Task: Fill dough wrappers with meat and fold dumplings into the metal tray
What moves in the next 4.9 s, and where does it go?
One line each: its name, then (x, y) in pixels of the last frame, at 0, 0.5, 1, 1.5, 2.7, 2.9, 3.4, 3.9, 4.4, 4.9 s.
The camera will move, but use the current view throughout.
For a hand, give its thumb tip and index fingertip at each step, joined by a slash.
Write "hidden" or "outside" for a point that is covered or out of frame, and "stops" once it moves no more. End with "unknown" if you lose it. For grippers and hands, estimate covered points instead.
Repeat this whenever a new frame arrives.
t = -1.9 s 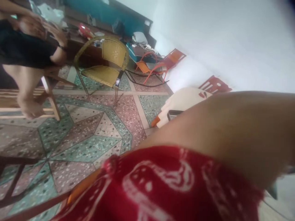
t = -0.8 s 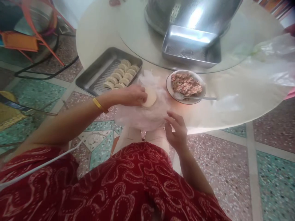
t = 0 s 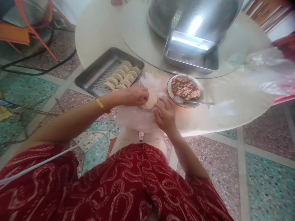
round dough wrapper: (150, 100) (147, 100) (146, 84) (148, 116) (173, 140) (170, 134) (170, 127) (170, 124) (170, 124) (175, 118)
metal spoon: (197, 102) (197, 102) (197, 102) (197, 102) (197, 102) (197, 102) (196, 101) (207, 102) (204, 106) (203, 103)
left hand: (145, 101)/(143, 103) (142, 99)/(142, 99) (141, 90)/(147, 96) (139, 99)/(163, 102) (169, 122)/(186, 129) (168, 119)/(180, 125) (167, 115)/(177, 119) (165, 112)/(178, 115) (165, 112)/(178, 116) (171, 105)/(181, 108)
right hand: (156, 110)/(153, 106) (150, 99)/(149, 101) (152, 77)/(151, 80) (158, 131)/(152, 126) (177, 131)/(176, 133) (195, 118)/(192, 114) (210, 101)/(204, 102) (213, 110)/(206, 106) (213, 112)/(205, 109) (217, 108)/(209, 108)

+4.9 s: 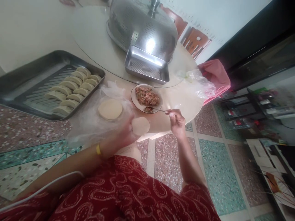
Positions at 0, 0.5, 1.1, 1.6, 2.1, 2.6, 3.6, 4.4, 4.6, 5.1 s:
round dough wrapper: (141, 126) (139, 122) (136, 126) (134, 127) (135, 131) (133, 126) stops
metal spoon: (159, 110) (153, 116) (153, 128) (158, 133) (160, 140) (155, 134) (154, 135) (153, 133) (152, 133) (152, 130)
left hand: (136, 114)/(145, 115) (131, 109)/(144, 112) (126, 112)/(142, 116) (125, 113)/(142, 119) (129, 112)/(143, 122) (127, 111)/(141, 120) (125, 111)/(138, 118) (126, 112)/(141, 118) stops
right hand: (170, 113)/(165, 114) (170, 114)/(165, 115) (169, 139)/(166, 136) (181, 141)/(178, 140) (181, 143)/(177, 142) (179, 137)/(175, 136) (173, 138)/(169, 136) (173, 139)/(168, 137) (171, 140)/(168, 138) (167, 135)/(164, 133)

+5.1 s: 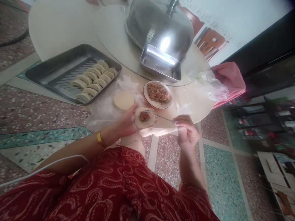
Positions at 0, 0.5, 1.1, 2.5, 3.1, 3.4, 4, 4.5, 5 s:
round dough wrapper: (145, 117) (144, 117) (153, 132) (155, 124) (159, 126) (156, 128) (152, 126) (153, 125) (156, 122)
metal spoon: (165, 118) (170, 106) (170, 109) stops
left hand: (138, 104)/(153, 110) (138, 104)/(151, 108) (151, 118)/(163, 124) (146, 113)/(159, 113) (150, 111)/(166, 118) (146, 112)/(164, 120) (146, 107)/(162, 115) (145, 105)/(164, 116) (149, 104)/(167, 112)
right hand: (177, 126)/(174, 124) (184, 115)/(181, 113) (164, 127)/(159, 128) (192, 109)/(185, 106) (181, 124)/(165, 114) (175, 122)/(161, 113) (179, 132)/(164, 119) (195, 113)/(190, 107) (200, 124)/(189, 111)

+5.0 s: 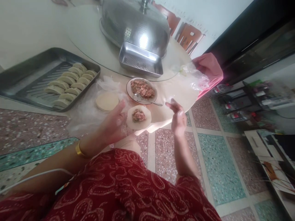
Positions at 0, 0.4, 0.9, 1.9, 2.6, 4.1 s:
round dough wrapper: (139, 117) (136, 116) (133, 110) (140, 107) (136, 108) (140, 111)
left hand: (129, 100)/(149, 105) (123, 98)/(144, 102) (121, 92)/(142, 95) (130, 93)/(145, 89) (119, 92)/(143, 93) (130, 90)/(145, 95)
right hand: (181, 112)/(171, 102) (164, 124)/(155, 113) (146, 133)/(142, 121) (175, 109)/(171, 98) (134, 137)/(128, 124) (139, 141)/(135, 130)

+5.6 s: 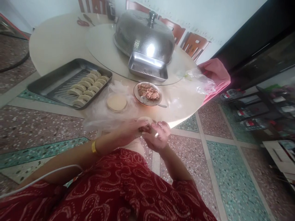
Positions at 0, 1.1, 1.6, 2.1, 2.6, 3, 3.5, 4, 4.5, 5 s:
round dough wrapper: (145, 124) (148, 124) (145, 116) (144, 118) (140, 118) (138, 116) (136, 115) (134, 114) (134, 115) (132, 116)
right hand: (141, 135)/(140, 138) (147, 125)/(147, 119) (145, 123)/(142, 115) (148, 119)/(144, 117) (145, 116)/(142, 114) (143, 113)/(140, 114) (140, 113)/(138, 114) (136, 115)/(134, 116) (137, 114)/(132, 113) (137, 113)/(134, 114)

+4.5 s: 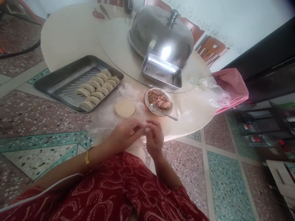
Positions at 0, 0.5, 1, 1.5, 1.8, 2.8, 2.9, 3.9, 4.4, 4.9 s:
round dough wrapper: (145, 130) (142, 130) (141, 131) (140, 130) (139, 128) (141, 124) (140, 123) (147, 131) (143, 128) (147, 130)
left hand: (143, 128)/(142, 130) (139, 128)/(135, 132) (139, 129)/(139, 131) (139, 131)/(137, 130) (139, 128)/(138, 128) (141, 121)/(143, 116) (140, 118)/(143, 116) (144, 134)/(143, 132) (145, 132)/(140, 129) (144, 130)/(143, 128)
right hand: (148, 129)/(143, 126) (148, 127)/(144, 128) (146, 131)/(142, 129) (147, 128)/(142, 129) (146, 127)/(142, 127) (149, 118)/(140, 115) (150, 117)/(141, 112) (153, 130)/(150, 129) (148, 129)/(142, 130) (155, 131)/(153, 128)

